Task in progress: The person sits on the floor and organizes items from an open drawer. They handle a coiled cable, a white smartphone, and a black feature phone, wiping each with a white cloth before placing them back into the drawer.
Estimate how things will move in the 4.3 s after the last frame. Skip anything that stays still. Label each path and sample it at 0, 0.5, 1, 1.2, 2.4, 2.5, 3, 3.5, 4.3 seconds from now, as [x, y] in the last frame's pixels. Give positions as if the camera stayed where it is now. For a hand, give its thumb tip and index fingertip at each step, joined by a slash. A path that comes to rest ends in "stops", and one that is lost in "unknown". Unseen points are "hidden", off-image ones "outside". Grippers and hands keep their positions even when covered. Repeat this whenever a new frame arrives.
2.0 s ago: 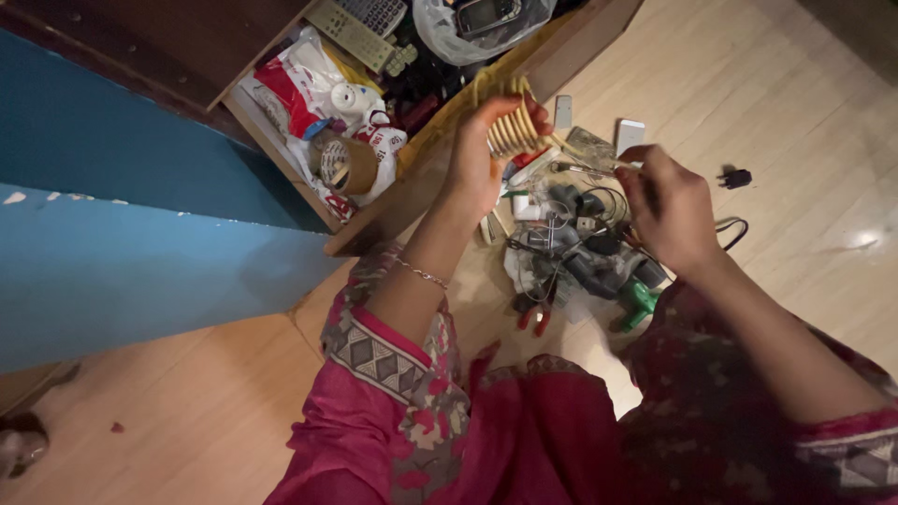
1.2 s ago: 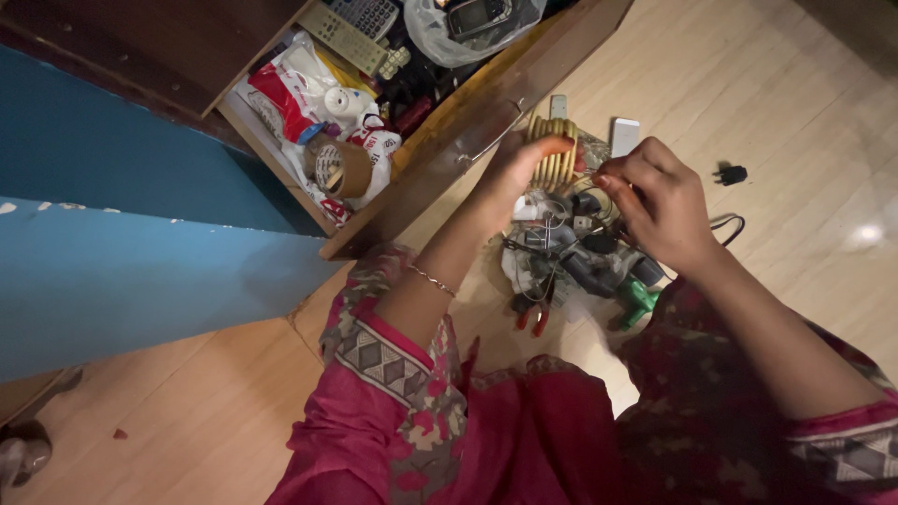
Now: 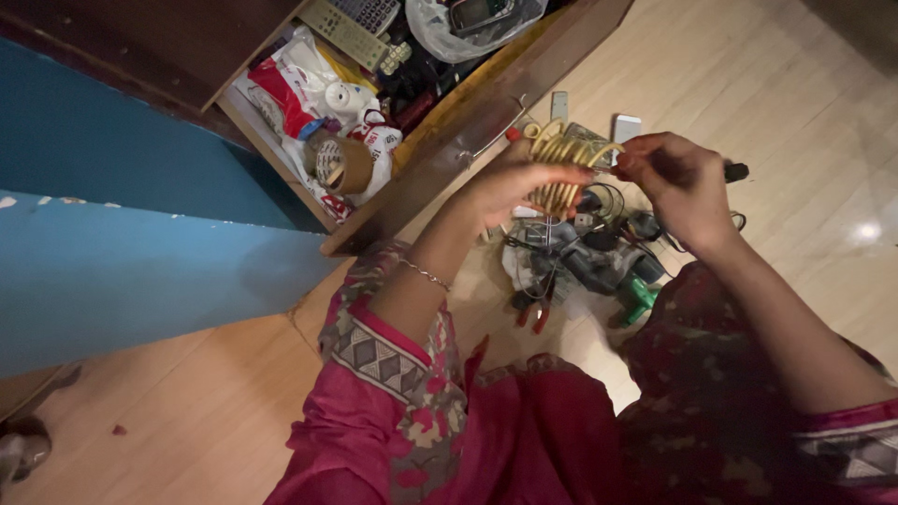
coiled yellow cable: [561, 174] [565, 171] [568, 169] [569, 160] [611, 154] [612, 154] [619, 152] [611, 159] [610, 160]
left hand: [588, 180]/[583, 183] [587, 170]/[592, 179] [560, 125]/[581, 154] [562, 143]/[577, 150] [587, 177]/[581, 165] [584, 177]/[578, 162] [581, 174]/[577, 154] [579, 179]/[577, 161] [573, 194]/[584, 154]
right hand: [629, 164]/[624, 152] [603, 192]/[599, 170] [614, 157]/[596, 167] [602, 173]/[591, 165] [596, 172]/[635, 102] [596, 172]/[634, 101] [608, 166]/[646, 99] [611, 169]/[633, 113] [607, 174]/[633, 113]

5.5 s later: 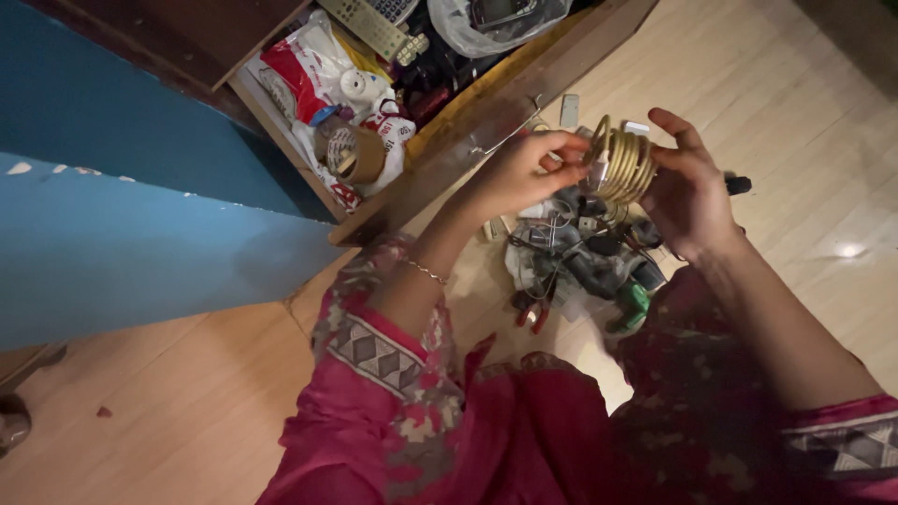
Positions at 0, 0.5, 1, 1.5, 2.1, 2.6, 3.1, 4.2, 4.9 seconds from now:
coiled yellow cable: [622, 163] [575, 175] [572, 182] [466, 120] [416, 54] [418, 74] [414, 68] [408, 75] [408, 75]
left hand: [579, 177]/[585, 149] [556, 124]/[585, 156] [572, 154]/[569, 147] [462, 113]/[464, 98] [432, 83]/[411, 23] [426, 104]/[410, 36] [428, 90]/[393, 44] [494, 74]/[479, 77] [671, 260]/[686, 198]
right hand: [660, 153]/[652, 115] [584, 210]/[590, 133] [624, 165]/[592, 133] [660, 144]/[638, 111] [677, 170]/[667, 141] [653, 188]/[647, 155] [637, 198]/[631, 164] [653, 212]/[630, 188] [678, 180]/[600, 180]

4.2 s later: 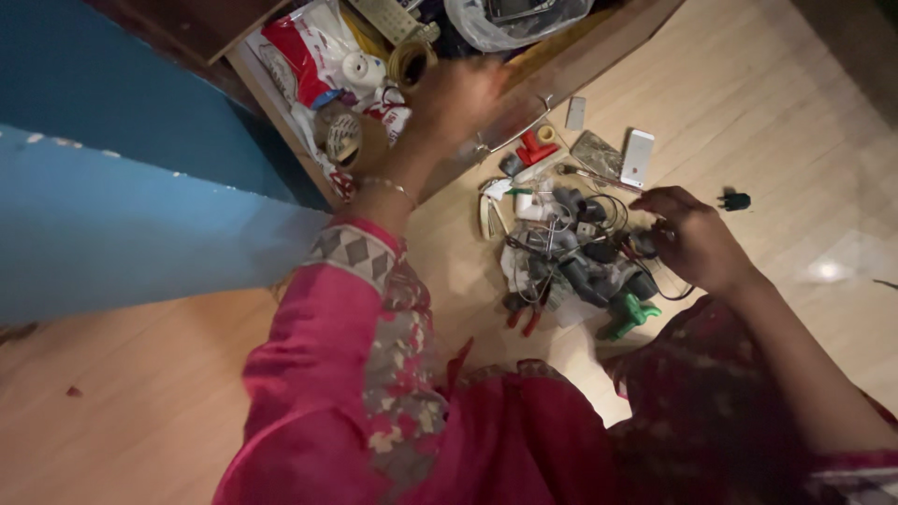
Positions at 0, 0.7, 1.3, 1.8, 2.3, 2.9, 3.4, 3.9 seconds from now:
left hand: [507, 77]/[490, 79] [675, 285]/[697, 224] [580, 257]/[568, 222] [563, 230]/[548, 204] [567, 241]/[567, 205] [567, 241]/[563, 207] [568, 241]/[563, 206] [577, 242]/[576, 205]
right hand: [659, 233]/[638, 206] [689, 204]/[608, 195] [686, 229]/[686, 216] [686, 250]/[681, 261] [610, 280]/[621, 264] [592, 266]/[605, 254] [576, 270]/[579, 269] [528, 273]/[549, 243]

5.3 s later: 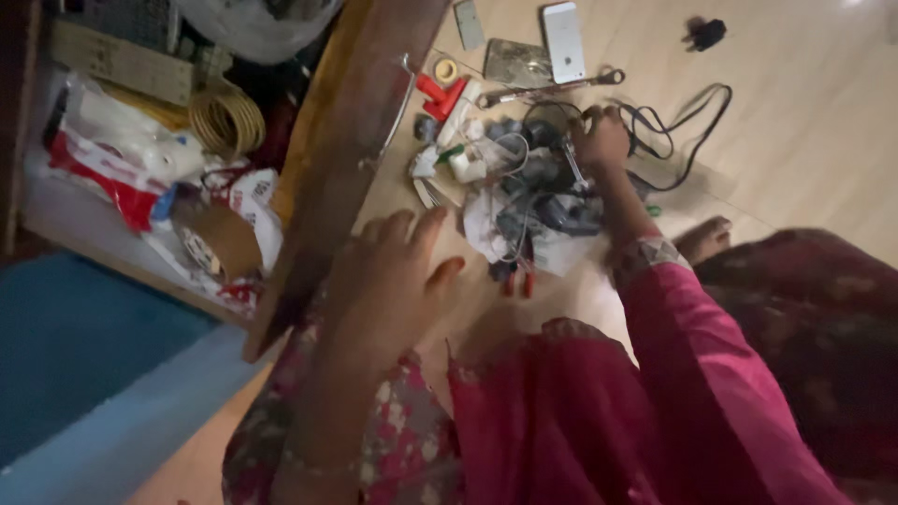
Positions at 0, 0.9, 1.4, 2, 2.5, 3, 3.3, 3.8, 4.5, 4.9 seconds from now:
white smartphone: [564, 42] [515, 53] [511, 52] [540, 173] [588, 345] [547, 379] [611, 334] [591, 278] [594, 353] [536, 504]
phone with cracked screen: [516, 63] [513, 71] [508, 70] [525, 180] [565, 362] [504, 356] [499, 338] [474, 341] [475, 304] [461, 268]
small white cloth: hidden hidden hidden hidden hidden [598, 327] [628, 301] [632, 274] hidden hidden
left hand: [456, 266]/[438, 213] [463, 260]/[443, 212] [471, 272]/[453, 228] [527, 281]/[500, 239] [590, 236]/[565, 191] [511, 223]/[541, 208] [514, 244]/[524, 224] [476, 239]/[488, 221] [470, 236]/[448, 190] [476, 216]/[468, 179]
right hand: [573, 120]/[584, 117] [529, 88]/[535, 48] [515, 85]/[539, 42] [544, 191]/[563, 172] [579, 282]/[582, 254] [546, 305]/[539, 243] [603, 257]/[568, 220] [602, 223]/[592, 222] [586, 259]/[562, 218] [522, 318]/[526, 254]

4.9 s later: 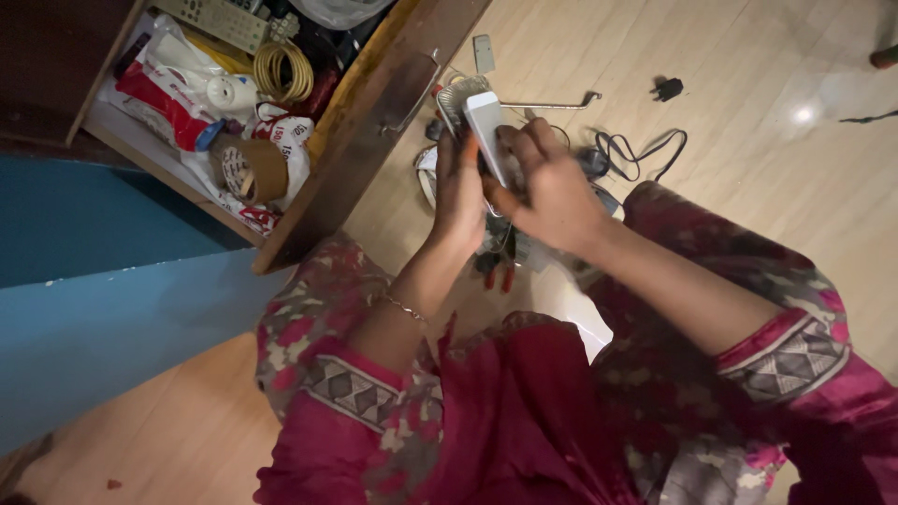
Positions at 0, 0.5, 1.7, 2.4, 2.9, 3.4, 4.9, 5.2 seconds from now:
white smartphone: [491, 147] [494, 156] [553, 113] [503, 123] [497, 129] [498, 126] [527, 160] [532, 157]
phone with cracked screen: [460, 112] [471, 95] [500, 217] hidden hidden hidden [455, 214] [455, 214]
small white cloth: hidden hidden [571, 171] [546, 170] [508, 141] [483, 144] [499, 115] [508, 109]
left hand: [473, 130]/[470, 112] [474, 127]/[472, 109] [501, 215]/[499, 201] [471, 103]/[537, 107] [456, 108]/[496, 99] [463, 107]/[503, 109] [500, 130]/[513, 121] [511, 132]/[529, 126]
right hand: [498, 187]/[505, 132] [500, 191]/[523, 133] [551, 158]/[570, 143] [519, 190]/[535, 138] [525, 151]/[503, 127] [504, 169]/[484, 122] [513, 129]/[511, 117] [523, 124]/[510, 107]

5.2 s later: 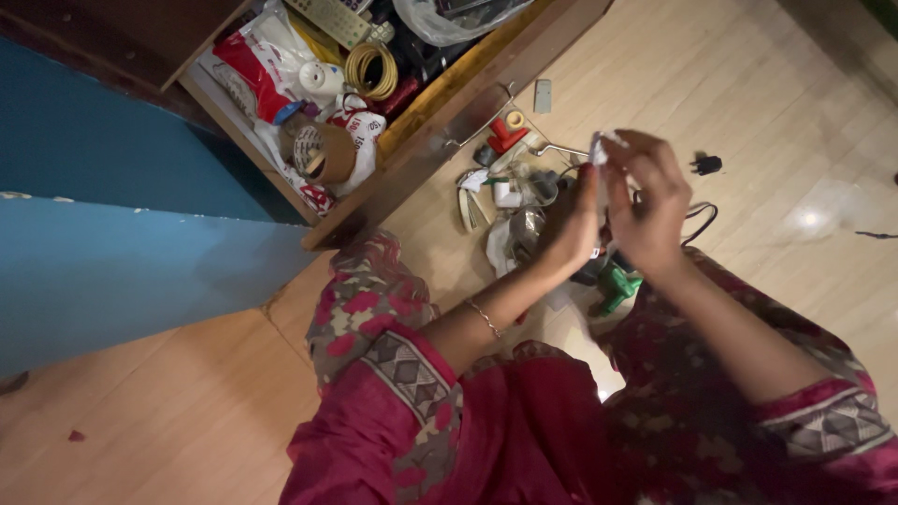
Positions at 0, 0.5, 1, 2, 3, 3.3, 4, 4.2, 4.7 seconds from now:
white smartphone: [598, 194] [557, 139] [564, 137] [575, 162] [569, 170] [577, 175] [606, 209] [602, 202] [573, 179]
small white cloth: [600, 146] [560, 189] [567, 196] [569, 204] [570, 185] [573, 189] [606, 157] [608, 149] [582, 177]
left hand: [588, 167]/[597, 166] [528, 121]/[571, 133] [536, 118]/[577, 128] [547, 140]/[575, 149] [555, 141]/[577, 162] [553, 151]/[575, 159] [594, 177]/[614, 211] [585, 171]/[610, 206] [552, 154]/[556, 145]
right hand: [611, 161]/[604, 145] [568, 217]/[559, 199] [572, 222]/[562, 209] [579, 214]/[576, 196] [579, 203]/[575, 177] [584, 214]/[579, 190] [621, 166]/[613, 147] [623, 160]/[619, 144] [598, 204]/[583, 175]

